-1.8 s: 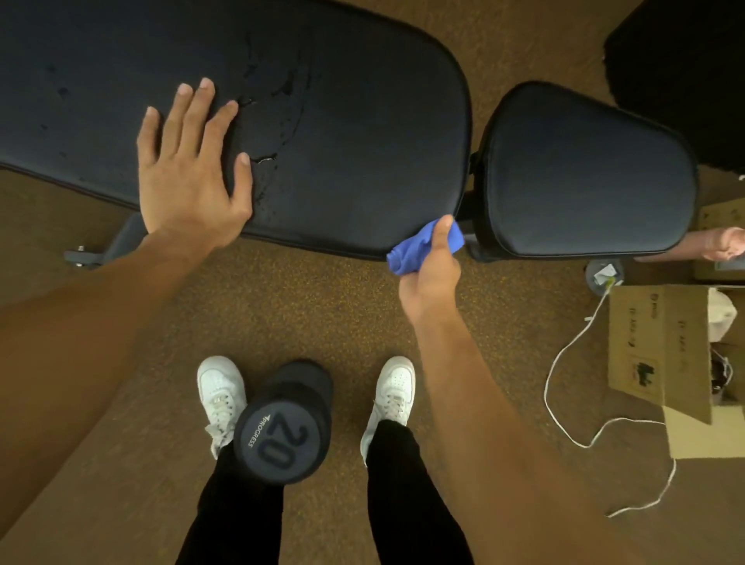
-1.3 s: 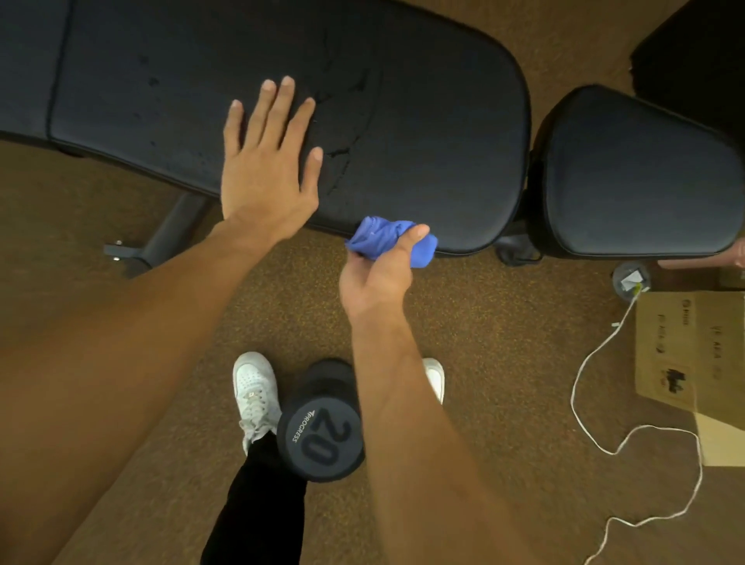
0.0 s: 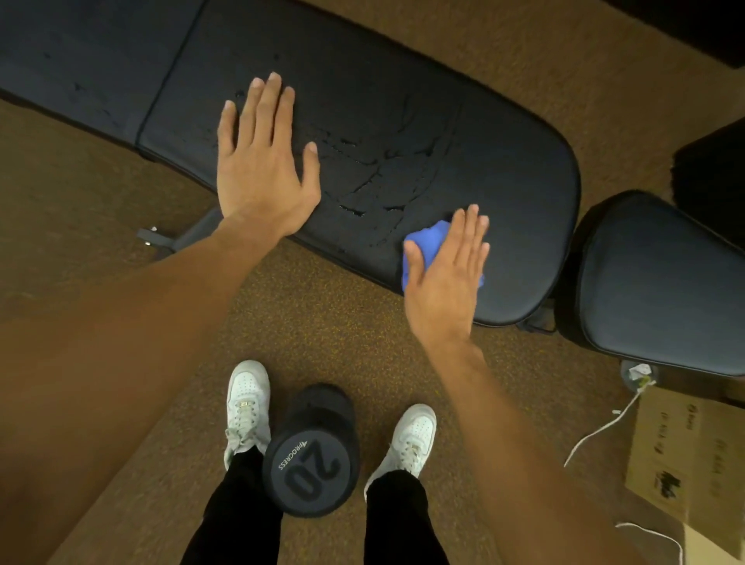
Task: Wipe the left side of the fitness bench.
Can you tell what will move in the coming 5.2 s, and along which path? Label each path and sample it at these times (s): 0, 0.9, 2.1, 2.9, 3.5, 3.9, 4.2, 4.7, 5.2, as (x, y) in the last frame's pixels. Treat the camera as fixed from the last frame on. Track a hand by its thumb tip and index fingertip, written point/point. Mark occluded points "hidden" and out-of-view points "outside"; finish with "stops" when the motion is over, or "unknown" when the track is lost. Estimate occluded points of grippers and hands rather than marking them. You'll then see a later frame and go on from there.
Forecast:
blue cleaning cloth: (438, 255) (424, 260) (406, 254) (404, 245) (376, 230) (375, 226) (464, 216) (441, 194) (435, 211)
left hand: (309, 140)/(277, 82) (313, 132)/(283, 82) (315, 131)/(281, 79) (315, 132)/(282, 81) (314, 132)/(282, 81) (314, 132)/(283, 78) (316, 130)/(278, 90) (328, 117)/(289, 68) (325, 116)/(291, 60)
right hand: (412, 239)/(465, 214) (408, 275)/(419, 230) (395, 274)/(395, 227) (396, 262)/(394, 217) (359, 244)/(363, 199) (360, 241)/(364, 196) (451, 221)/(468, 185) (423, 203)/(441, 163) (421, 227)/(430, 183)

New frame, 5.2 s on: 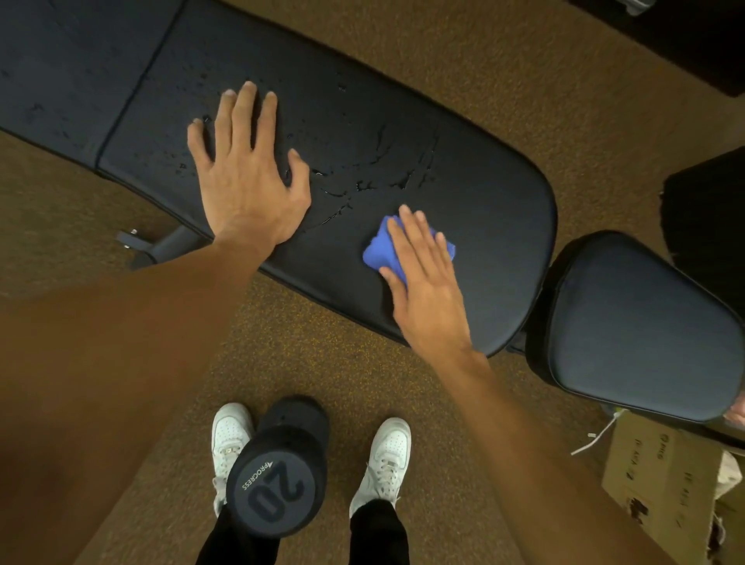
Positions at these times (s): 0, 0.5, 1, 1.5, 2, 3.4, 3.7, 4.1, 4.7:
blue cleaning cloth: (404, 248) (427, 231) (408, 209) (382, 229) (395, 228) (367, 209) (453, 216) (444, 198) (440, 166)
left hand: (293, 148)/(260, 90) (293, 148)/(259, 90) (292, 147)/(259, 89) (291, 147)/(258, 90) (290, 147)/(258, 90) (290, 146)/(260, 89) (301, 126)/(273, 73) (310, 120)/(289, 59) (308, 120)/(287, 60)
right hand: (389, 263)/(401, 219) (411, 238)/(430, 199) (389, 217)/(406, 178) (366, 242)/(375, 198) (382, 240)/(387, 194) (348, 223)/(357, 176) (440, 223)/(458, 185) (432, 209)/(443, 166) (424, 172)/(440, 136)

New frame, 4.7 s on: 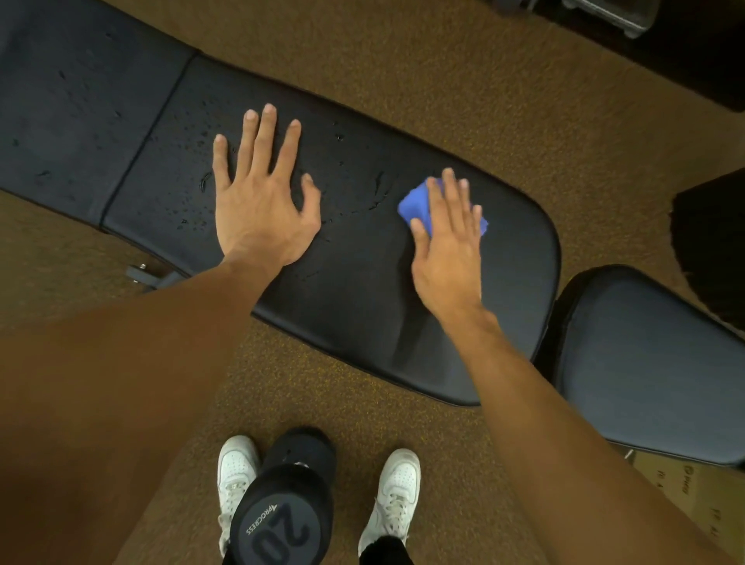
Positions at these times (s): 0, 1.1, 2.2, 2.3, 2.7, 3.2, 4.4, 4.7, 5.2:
blue cleaning cloth: (438, 211) (460, 197) (423, 205) (442, 181) (433, 189) (422, 192) (418, 159) (425, 174) (411, 151)
right hand: (422, 217)/(438, 181) (447, 203)/(461, 167) (412, 218)/(414, 177) (430, 191)/(441, 153) (422, 199)/(430, 159) (407, 198)/(421, 161) (404, 163)/(418, 127) (414, 179)/(421, 142) (398, 157)/(405, 119)

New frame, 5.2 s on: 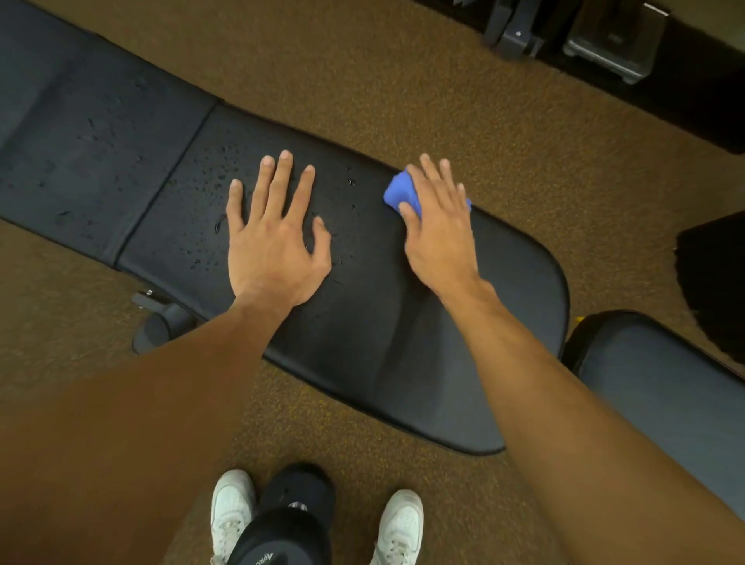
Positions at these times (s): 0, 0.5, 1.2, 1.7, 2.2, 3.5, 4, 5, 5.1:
blue cleaning cloth: (421, 197) (417, 216) (534, 234) (476, 195) (413, 165) (393, 184) (360, 175) (372, 197) (373, 174)
left hand: (315, 215)/(301, 163) (303, 213)/(301, 165) (337, 201)/(311, 152) (339, 199)/(312, 150) (337, 200)/(310, 150) (227, 199)/(203, 148) stops
right hand: (409, 203)/(416, 166) (404, 224)/(412, 190) (530, 239)/(537, 227) (463, 188)/(470, 214) (398, 159)/(410, 188) (377, 192)/(387, 154) (342, 185)/(346, 145) (357, 209)/(357, 168) (359, 178)/(366, 142)

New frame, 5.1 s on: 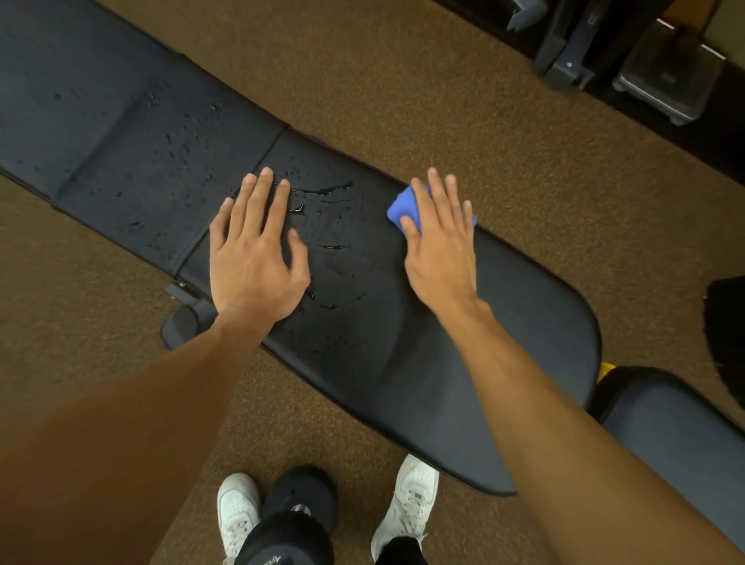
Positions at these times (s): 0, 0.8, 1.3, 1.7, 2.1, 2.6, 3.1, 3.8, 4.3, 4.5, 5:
blue cleaning cloth: (426, 213) (404, 202) (371, 209) (363, 205) (355, 205) (368, 222) (382, 204) (357, 265) (377, 260) (360, 202) (343, 213)
left hand: (290, 226)/(275, 175) (289, 226)/(274, 176) (287, 225)/(273, 175) (286, 225)/(272, 175) (285, 225)/(271, 175) (282, 225)/(270, 177) (276, 227)/(265, 180) (247, 213)/(241, 168) stops
right hand: (413, 216)/(422, 181) (387, 205)/(397, 170) (353, 222)/(354, 183) (345, 219)/(344, 179) (338, 222)/(336, 180) (354, 236)/(350, 193) (367, 213)/(372, 171) (341, 281)/(340, 236) (362, 271)/(367, 227) (336, 209)/(352, 169) (319, 223)/(330, 178)

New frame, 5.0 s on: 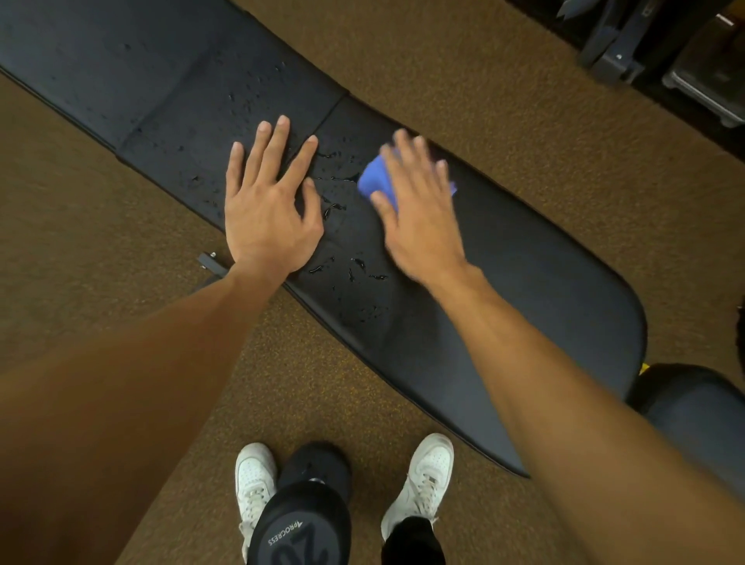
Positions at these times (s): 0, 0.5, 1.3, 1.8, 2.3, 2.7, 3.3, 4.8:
blue cleaning cloth: (400, 182) (394, 219) (429, 244) (418, 298) (417, 319) (397, 334) (410, 298) (344, 312)
left hand: (306, 175)/(306, 129) (308, 175)/(307, 131) (309, 177)/(309, 133) (312, 178)/(309, 133) (311, 178)/(309, 133) (311, 179)/(309, 133) (310, 179)/(307, 135) (291, 159)/(274, 95)
right hand: (377, 190)/(390, 146) (374, 230)/(382, 183) (408, 255)/(420, 211) (402, 312)/(406, 264) (404, 332)/(406, 285) (383, 347)/(384, 299) (394, 304)/(408, 262) (327, 323)/(332, 275)

